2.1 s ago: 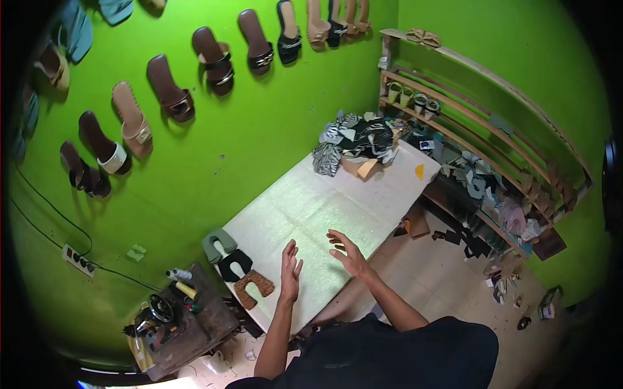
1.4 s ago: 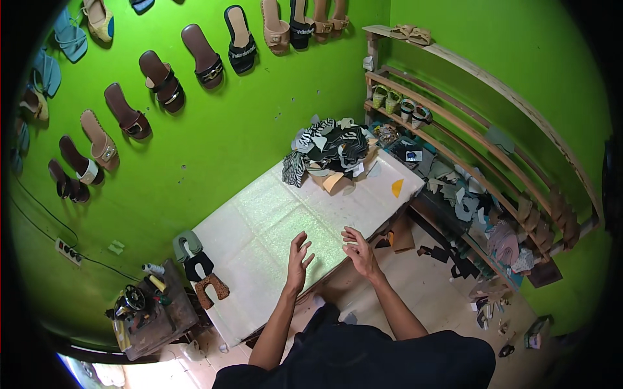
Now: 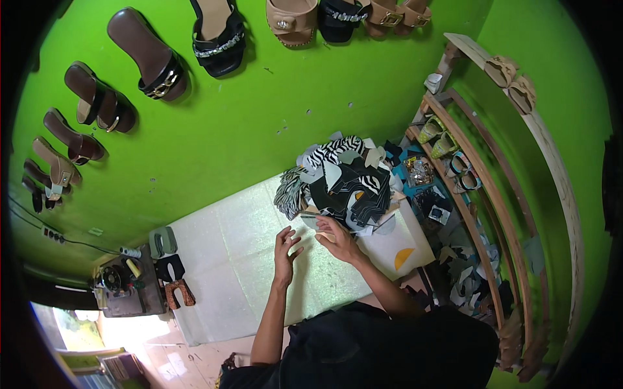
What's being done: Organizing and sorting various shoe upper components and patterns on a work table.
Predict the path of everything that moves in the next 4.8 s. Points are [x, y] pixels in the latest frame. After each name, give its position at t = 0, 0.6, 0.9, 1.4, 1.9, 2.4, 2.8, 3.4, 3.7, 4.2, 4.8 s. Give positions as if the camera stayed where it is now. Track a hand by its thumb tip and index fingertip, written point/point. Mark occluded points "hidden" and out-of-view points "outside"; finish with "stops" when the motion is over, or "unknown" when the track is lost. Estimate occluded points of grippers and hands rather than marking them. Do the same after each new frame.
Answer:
leopard-print shoe upper piece: hidden hidden hidden hidden hidden hidden hidden [357, 176] [366, 196] [360, 196] [383, 156]
left hand: [289, 238]/[290, 228] [325, 205]/[328, 198] [343, 182]/[344, 176] [370, 168]/[359, 158] [379, 180]/[371, 169] [341, 168]/[341, 162] [346, 187]/[339, 183] [340, 179]/[337, 181] [338, 163]/[336, 164] [330, 162]/[326, 162] [331, 151]/[325, 147]
right hand: [317, 238]/[319, 218] [355, 217]/[360, 199] [372, 188]/[377, 173] [376, 155]/[380, 149] [365, 160]/[367, 155] [369, 187]/[368, 185] [370, 207]/[368, 205] [382, 179]/[382, 172] [375, 184]/[375, 178] [369, 184]/[369, 179] [393, 158]/[395, 153]

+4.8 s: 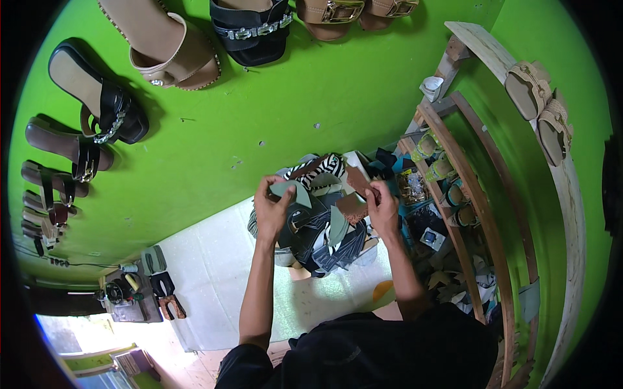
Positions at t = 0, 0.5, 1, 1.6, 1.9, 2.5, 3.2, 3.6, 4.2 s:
leopard-print shoe upper piece: [357, 190] [327, 203] [329, 209] [315, 200] [325, 213] [320, 214] [320, 211] [297, 275] [226, 331]
left hand: [290, 188]/[282, 183] [315, 214]/[306, 198] [324, 202]/[317, 197] [298, 201]/[293, 199] [307, 224]/[306, 211] [306, 227]/[313, 215] [292, 235]/[287, 214] [299, 289]/[284, 256] [235, 346]/[217, 329]
right hand: [369, 192]/[373, 185] [342, 213]/[345, 209] [336, 206]/[338, 199] [329, 209]/[333, 202] [336, 204]/[333, 196] [334, 217]/[336, 187] [341, 215]/[342, 200] [309, 286]/[303, 283] [252, 334]/[239, 327]

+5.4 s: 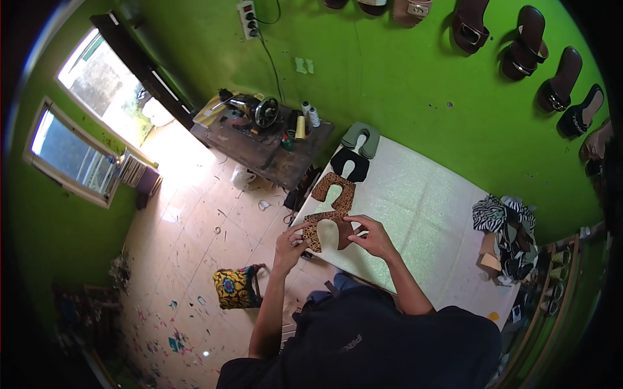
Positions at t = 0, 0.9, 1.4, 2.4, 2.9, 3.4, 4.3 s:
leopard-print shoe upper piece: [327, 220] [327, 192] [334, 190] [340, 188] stops
left hand: [308, 243]/[307, 225] [304, 201]/[313, 188] [313, 198]/[322, 187] [320, 198]/[327, 183] [320, 202]/[333, 187] [321, 198]/[334, 183] [336, 205]/[349, 201]
right hand: [350, 239]/[345, 219] [332, 216]/[340, 199] [337, 215]/[346, 198] [345, 210]/[354, 196] [344, 211]/[346, 192] [344, 207]/[350, 186] [356, 246]/[374, 241]

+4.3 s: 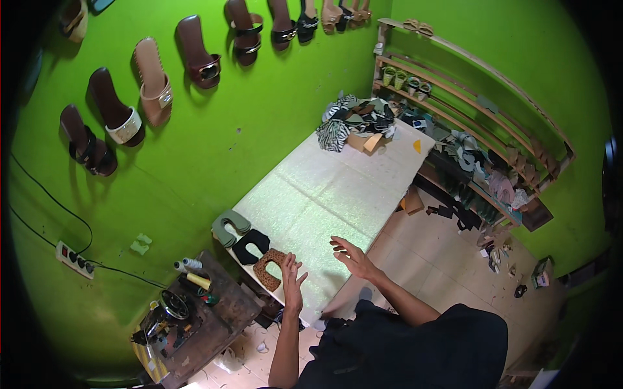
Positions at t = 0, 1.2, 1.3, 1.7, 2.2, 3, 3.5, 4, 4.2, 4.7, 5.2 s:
leopard-print shoe upper piece: hidden [362, 113] [362, 113] [362, 113] [362, 113] [359, 118] [360, 98] [369, 123] [374, 140] [378, 183] [370, 248]
left hand: [293, 266]/[289, 255] [394, 162]/[386, 157] [392, 158]/[384, 153] [374, 131]/[369, 130] [363, 123]/[357, 124] [354, 124]/[348, 123] [364, 103]/[363, 99] [367, 118]/[359, 115] [368, 141]/[360, 139] [387, 198]/[375, 199] [386, 266]/[373, 267]
right hand: [335, 255]/[333, 240] [426, 170]/[423, 160] [424, 166]/[421, 156] [406, 135]/[404, 127] [385, 120]/[381, 113] [367, 114]/[361, 109] [368, 99]/[361, 96] [374, 122]/[369, 131] [379, 137]/[370, 136] [388, 173]/[379, 171] [381, 228]/[369, 231]

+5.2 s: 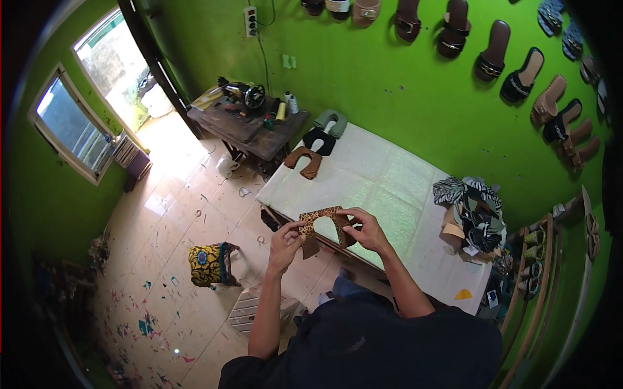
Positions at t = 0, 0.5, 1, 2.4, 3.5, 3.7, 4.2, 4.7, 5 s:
leopard-print shoe upper piece: [323, 218] [292, 184] [290, 152] [311, 160] stops
left hand: [306, 239]/[305, 226] [275, 205]/[274, 188] [269, 166]/[274, 154] [295, 164]/[302, 156] [290, 166]/[303, 157] [290, 165]/[305, 159] [292, 165]/[306, 158] [289, 147]/[296, 143] [285, 136]/[296, 135]
right hand: [346, 229]/[339, 213] [312, 201]/[305, 181] [303, 168]/[301, 149] [313, 175]/[321, 161] [314, 178]/[320, 164] [312, 179]/[313, 162] [315, 181]/[317, 163] [313, 164]/[327, 157] [308, 163]/[324, 160]

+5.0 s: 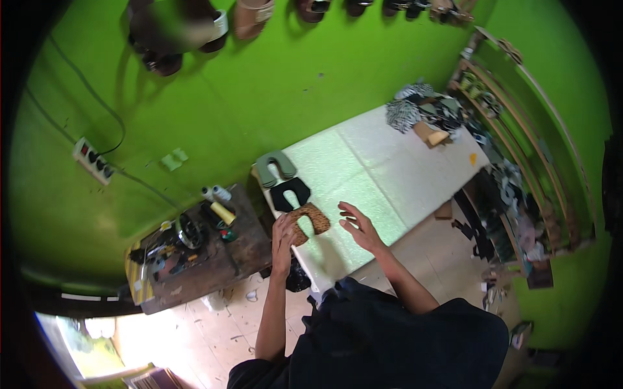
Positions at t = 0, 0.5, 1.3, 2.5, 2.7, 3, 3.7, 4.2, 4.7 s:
leopard-print shoe upper piece: hidden hidden [429, 101] [429, 101] [429, 101] [426, 102] [437, 95] [455, 105] [463, 115]
left hand: [288, 230]/[285, 216] [360, 219]/[356, 206] [469, 175]/[464, 168] [435, 113]/[432, 113] [429, 108]/[425, 110] [427, 115]/[420, 110] [437, 97]/[437, 93] [458, 106]/[459, 101] [458, 123]/[442, 114]
right hand: [341, 223]/[342, 205] [405, 221]/[406, 204] [481, 194]/[480, 183] [454, 113]/[451, 106] [445, 106]/[441, 99] [435, 108]/[431, 101] [444, 99]/[441, 93] [454, 102]/[447, 104] [465, 111]/[461, 111]

